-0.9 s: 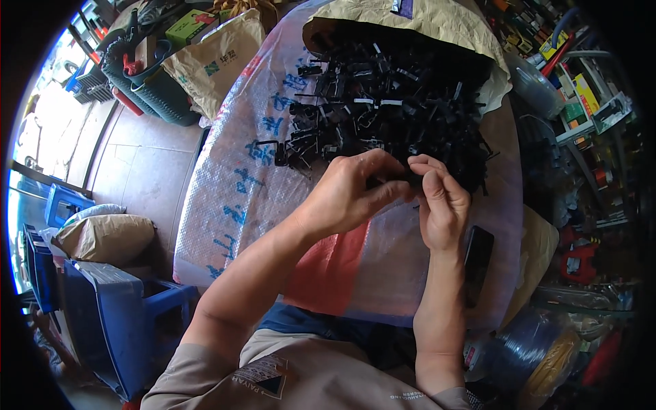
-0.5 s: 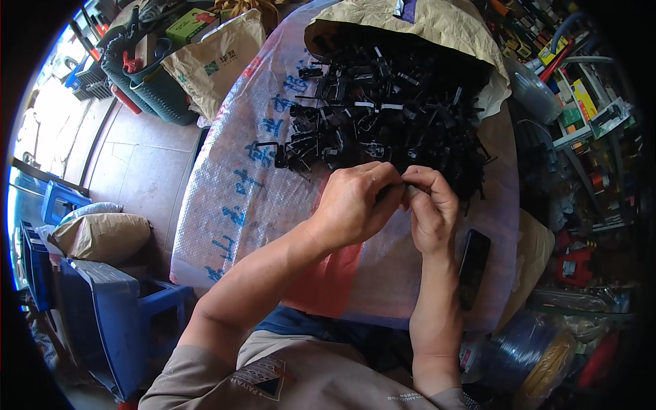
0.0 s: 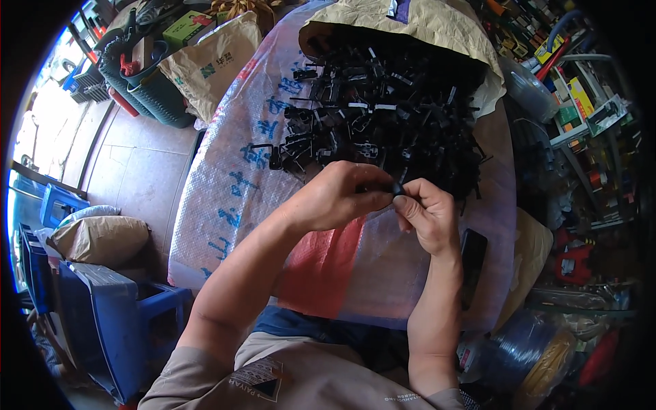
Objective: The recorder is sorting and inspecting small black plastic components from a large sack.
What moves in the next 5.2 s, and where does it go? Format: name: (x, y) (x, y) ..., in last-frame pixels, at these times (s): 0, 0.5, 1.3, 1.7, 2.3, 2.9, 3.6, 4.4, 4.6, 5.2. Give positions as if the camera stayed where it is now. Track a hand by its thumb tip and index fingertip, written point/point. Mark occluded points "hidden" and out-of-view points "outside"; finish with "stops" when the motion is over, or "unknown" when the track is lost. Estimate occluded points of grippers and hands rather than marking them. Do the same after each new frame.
small black plastic component: (392, 189) (378, 194) (321, 157) (336, 201) hidden hidden hidden hidden hidden hidden
small black plastic component: hidden hidden (385, 162) (406, 177) (384, 178) (385, 188) (376, 190) (161, 150) hidden hidden
small black plastic component: hidden hidden hidden hidden hidden hidden hidden (344, 207) (398, 186) (395, 185)
left hand: (386, 197)/(388, 183) (377, 208)/(384, 186) (326, 122)/(346, 122) (377, 178)/(374, 165) (390, 190)/(391, 176) (393, 192)/(391, 180) (377, 200)/(381, 181) (209, 106)/(191, 96) (323, 138)/(328, 120) (388, 200)/(394, 173)
right hand: (397, 197)/(396, 199) (390, 203)/(385, 202) (380, 169)/(392, 149) (427, 179)/(424, 167) (408, 184)/(403, 170) (409, 189)/(406, 176) (388, 200)/(383, 199) (354, 213)/(347, 192) (393, 193)/(393, 168) (417, 170)/(394, 160)

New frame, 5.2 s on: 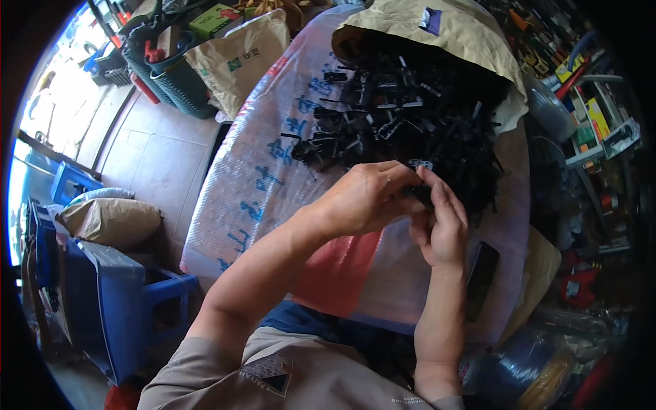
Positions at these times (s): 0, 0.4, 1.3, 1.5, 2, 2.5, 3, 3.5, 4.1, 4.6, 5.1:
small black plastic component: (420, 194) (422, 203) (424, 197) (425, 198) (428, 193) (424, 195) (404, 204) (377, 184) hidden hidden hidden
left hand: (413, 208)/(421, 182) (423, 218)/(426, 195) (418, 202)/(419, 200) (418, 207)/(423, 195) (416, 191)/(431, 185) (420, 201)/(429, 192) (404, 220)/(413, 202) (393, 167)/(394, 163) (416, 199)/(417, 164) (417, 196)/(417, 185) (416, 203)/(416, 193)
right hand: (442, 181)/(420, 170) (445, 187)/(411, 176) (426, 201)/(427, 194) (432, 200)/(433, 191) (438, 199)/(431, 195) (431, 204)/(428, 203) (411, 216)/(410, 216) (415, 193)/(417, 198) (432, 193)/(438, 182) (431, 193)/(430, 183) (431, 199)/(433, 193)

